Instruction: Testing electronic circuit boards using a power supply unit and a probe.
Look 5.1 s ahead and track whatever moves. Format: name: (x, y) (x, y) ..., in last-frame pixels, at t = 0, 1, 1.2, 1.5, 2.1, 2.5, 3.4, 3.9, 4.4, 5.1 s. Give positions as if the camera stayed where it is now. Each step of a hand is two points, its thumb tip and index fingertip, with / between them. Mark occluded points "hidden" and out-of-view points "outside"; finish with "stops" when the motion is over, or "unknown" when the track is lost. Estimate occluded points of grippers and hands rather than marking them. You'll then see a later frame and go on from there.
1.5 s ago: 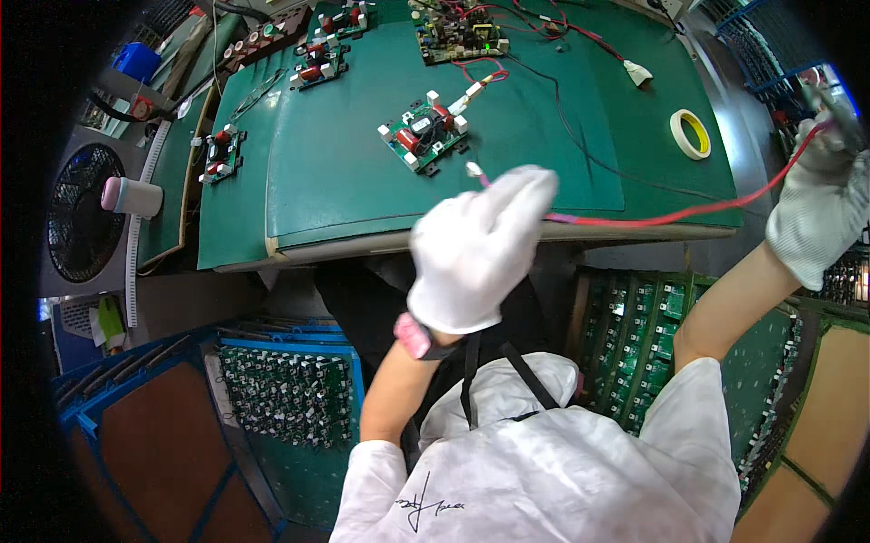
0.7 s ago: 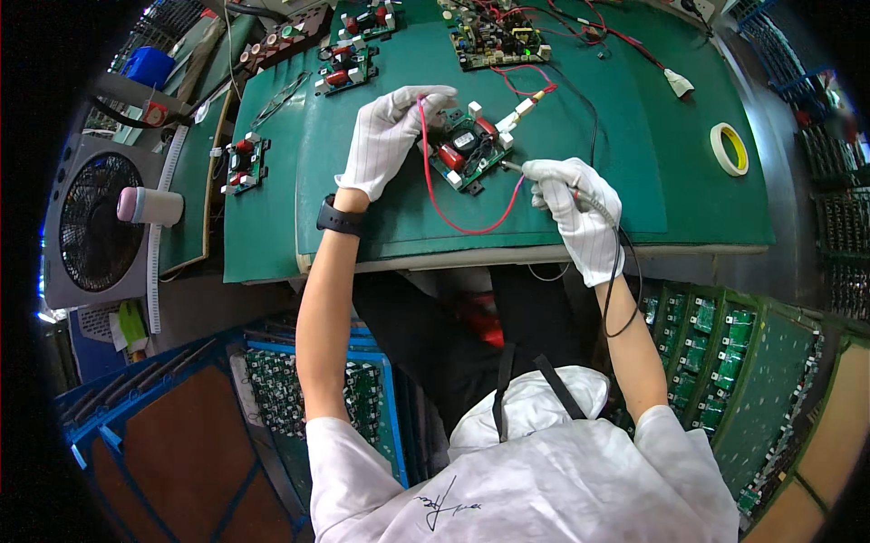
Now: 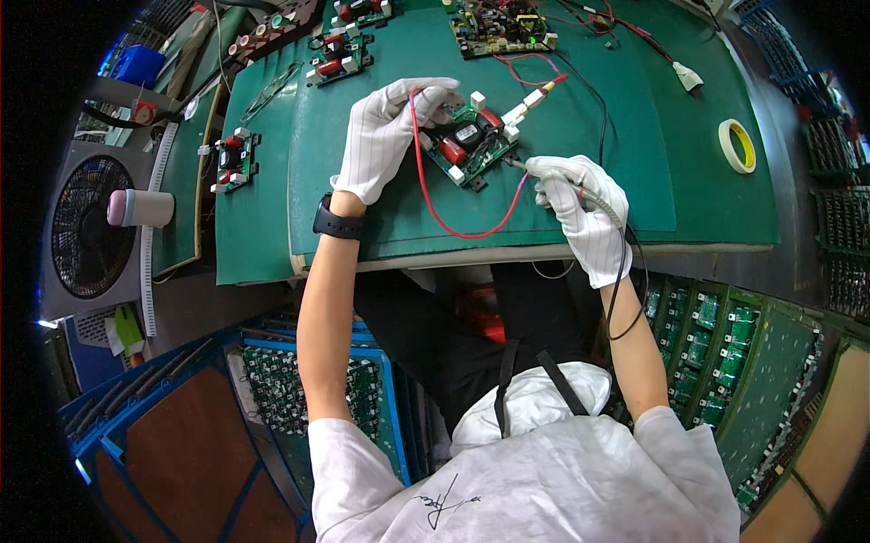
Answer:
green circuit board with red capacitors: (469, 141) (464, 132) (486, 151) (480, 150) (473, 136) (482, 151) (474, 145) (470, 141) (474, 153) (485, 156)
grey test probe with black cable: (560, 182) (537, 167) (552, 193) (550, 192) (530, 200) (534, 211) (531, 207) (568, 14) (488, 55) (487, 77)
red test lead wire: (453, 232) (442, 211) (468, 227) (465, 226) (427, 229) (446, 242) (443, 240) (532, 161) (503, 166) (507, 180)
left hand: (436, 93)/(450, 84) (450, 110)/(445, 106) (471, 127)/(464, 121) (467, 127)/(459, 121) (454, 110)/(448, 103) (466, 124)/(459, 118) unknown
right hand: (542, 180)/(535, 168) (527, 169)/(517, 148) (537, 187)/(531, 172) (536, 186)/(528, 170) (508, 197)/(500, 179) (517, 206)/(507, 192) (515, 201)/(505, 185) (559, 9)/(542, 16) (467, 57)/(477, 71) (475, 85)/(483, 86)

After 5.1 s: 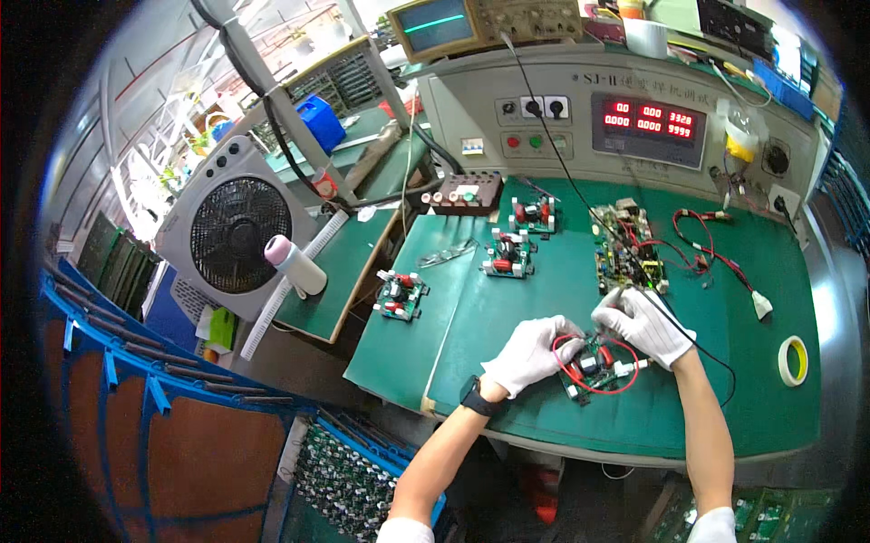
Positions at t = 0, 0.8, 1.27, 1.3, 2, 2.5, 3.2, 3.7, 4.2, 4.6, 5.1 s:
grey test probe with black cable: (609, 310) (607, 301) (608, 301) (608, 302) (607, 305) (592, 323) (594, 328) (594, 319) (658, 287) (722, 290) hidden
red test lead wire: (602, 392) (601, 388) (602, 388) (602, 390) (584, 400) (576, 405) (579, 410) (577, 401) (605, 388) (742, 377) (764, 403)
left hand: (578, 344)/(575, 338) (577, 339)/(574, 332) (577, 339)/(574, 332) (577, 340)/(574, 332) (571, 334)/(567, 328) (571, 335)/(565, 331) (570, 344)/(574, 336) (567, 339)/(571, 328) (580, 313)/(580, 307) (697, 405)/(686, 408) (614, 360)/(613, 339)
right hand: (600, 315)/(604, 315) (596, 311)/(602, 309) (597, 313)/(603, 308) (596, 314)/(603, 309) (597, 309)/(590, 308) (585, 334)/(578, 328) (583, 345)/(578, 340) (580, 337)/(576, 330) (650, 283)/(632, 282) (720, 277)/(710, 290) (640, 356)/(640, 328)

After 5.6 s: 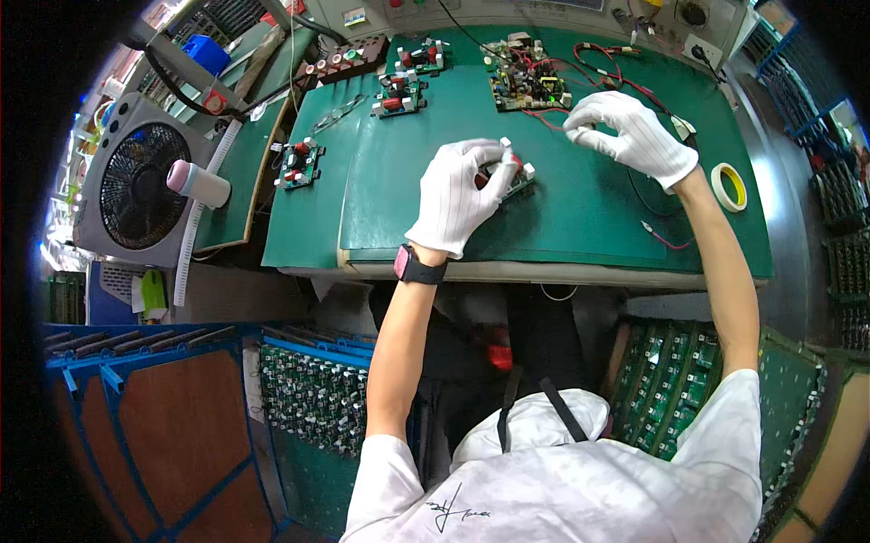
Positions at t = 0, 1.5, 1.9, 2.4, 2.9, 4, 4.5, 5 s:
green circuit board with red capacitors: (503, 176) (351, 146) stops
green circuit board with red capacitors: hidden hidden (793, 531) (793, 531) (747, 528) (581, 282) (477, 162) (473, 164)
white power connector with red wires: (571, 132) (577, 189) (577, 189) (577, 189) (577, 189) (577, 189) (565, 188) (551, 175)
left hand: (510, 165)/(503, 154) (371, 223)/(359, 207) (483, 218)/(489, 205) (513, 184)/(515, 177) (505, 170)/(500, 164) (537, 208)/(556, 182) (451, 140)/(458, 127) (488, 183)/(475, 153)
right hand: (574, 143)/(570, 122) (550, 269)/(551, 256) (534, 266)/(537, 251) (692, 468)/(684, 450) (739, 538)/(754, 537) (616, 297)/(599, 292) (569, 192)/(562, 170) (569, 179)/(564, 168)

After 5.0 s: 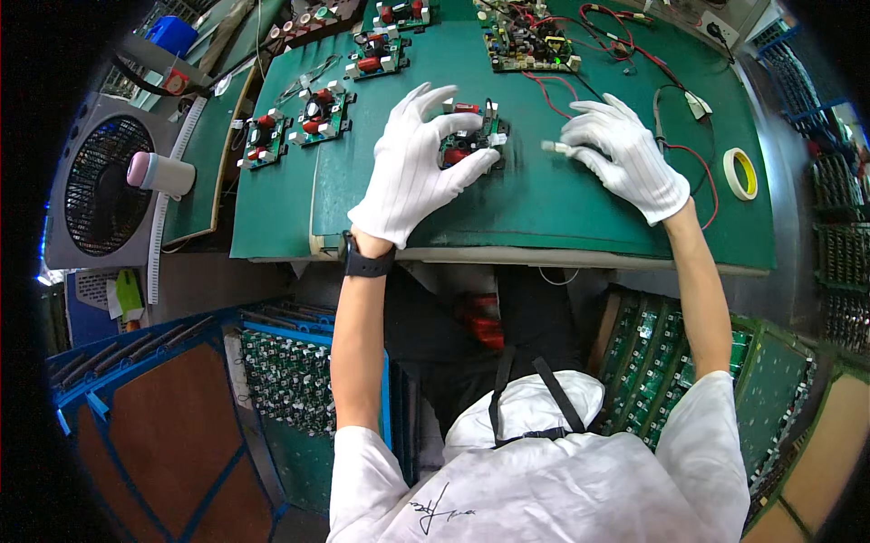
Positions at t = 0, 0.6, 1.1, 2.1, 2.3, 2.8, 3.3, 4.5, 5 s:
grey test probe with black cable: (658, 125) (658, 125) (658, 125) (671, 137) (694, 121) (770, 131) (835, 139) (588, 87) (581, 95)
red test lead wire: (712, 183) (712, 183) (712, 183) (707, 194) (705, 196) (694, 185) (713, 167) (505, 27) (500, 28)
white power connector with red wires: (559, 148) (505, 131) (500, 134) (523, 141) stops
left hand: (486, 154)/(470, 119) (482, 151)/(479, 129) (484, 149)/(484, 129) (676, 241)/(671, 234) (674, 247)/(668, 245) (675, 253)/(693, 191) (594, 166)/(622, 137) (433, 103)/(440, 86) (441, 114)/(448, 95)
right hand: (578, 153)/(573, 140) (532, 135)/(527, 126) (526, 139)/(518, 129) (641, 109)/(660, 122) (690, 92)/(684, 102) (807, 113)/(784, 79) unknown

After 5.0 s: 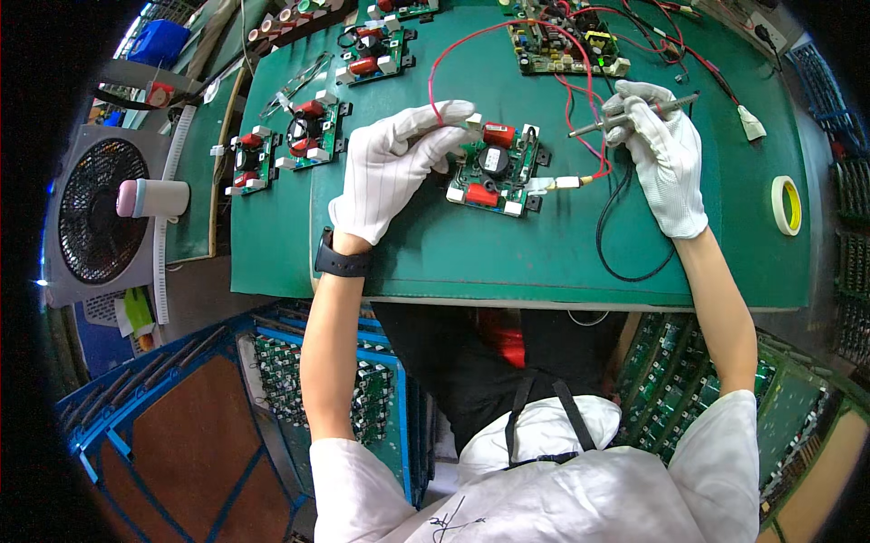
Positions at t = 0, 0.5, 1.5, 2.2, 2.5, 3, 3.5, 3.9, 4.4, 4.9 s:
grey test probe with black cable: (632, 115) (605, 154) (596, 158) (598, 155) (610, 157) (598, 156) (599, 177) (619, 142) (512, 92) (508, 102)
red test lead wire: (530, 22) (526, 42) (508, 41) (504, 44) (518, 72) (514, 80) (513, 94) (506, 70) (453, 103) (453, 86)
left hand: (456, 134)/(464, 106) (466, 148)/(465, 137) (474, 149)/(456, 143) (477, 146)/(447, 152) (463, 145)/(446, 145) (466, 139)/(439, 144) (481, 155)/(461, 152) (476, 145)/(453, 145) (467, 158)/(457, 148) (467, 156)/(452, 153)
right hand: (637, 104)/(614, 84) (588, 155)/(576, 141) (570, 164)/(562, 153) (579, 160)/(572, 154) (582, 156)/(564, 152) (564, 167)/(550, 159) (571, 180)/(562, 178) (611, 134)/(595, 128) (488, 106)/(491, 99) (488, 118)/(493, 114)

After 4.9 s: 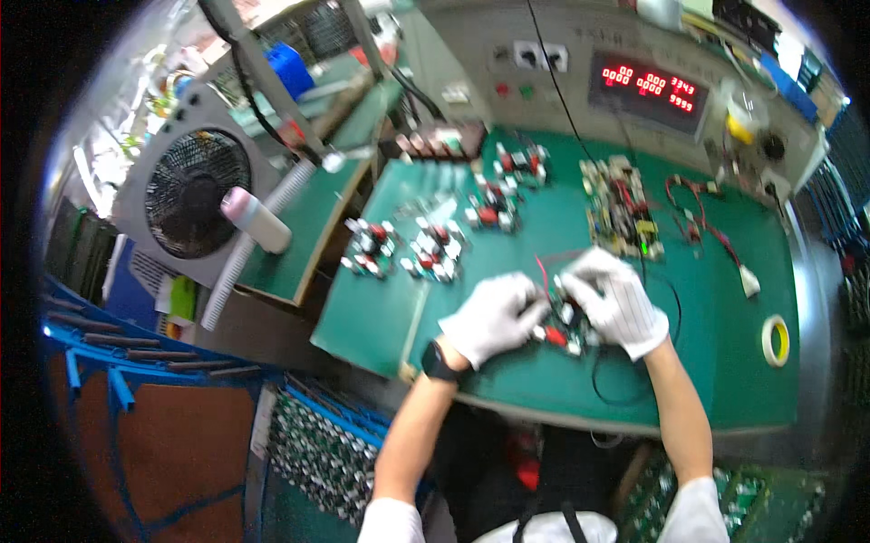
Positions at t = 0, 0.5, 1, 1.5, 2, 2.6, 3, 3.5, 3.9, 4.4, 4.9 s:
green circuit board with red capacitors: (565, 320) (565, 325) (561, 326) (560, 331) (559, 325) (567, 321) (567, 317) (567, 316) (556, 306) (591, 311) (573, 326)
grey test probe with black cable: (585, 276) (584, 285) (580, 293) (579, 301) (577, 297) (609, 289) (730, 273) (726, 305) stops
red test lead wire: (555, 258) (558, 267) (552, 275) (557, 274) (558, 271) (559, 277) (693, 289) (701, 364) stops
white power connector with red wires: (612, 343) (612, 343) (612, 343) (612, 343) (612, 343) (612, 343) (612, 343) (606, 345) (617, 342) (629, 338) (639, 335)
left hand: (545, 307)/(535, 302) (546, 313)/(535, 307) (541, 308)/(537, 300) (541, 311)/(536, 303) (545, 307)/(537, 296) (549, 303)/(544, 297) (696, 368)/(686, 362) (572, 333)/(592, 311) (566, 331)/(582, 316) (595, 338)/(607, 322) (580, 337)/(588, 317)
right hand: (570, 285)/(573, 282) (571, 291)/(571, 287) (565, 302)/(565, 296) (556, 321)/(559, 310) (556, 314)/(557, 306) (597, 285)/(588, 287) (726, 249)/(717, 250) (600, 345)/(606, 319) (570, 339)/(569, 325) (600, 343)/(595, 329) (632, 335)/(630, 321)

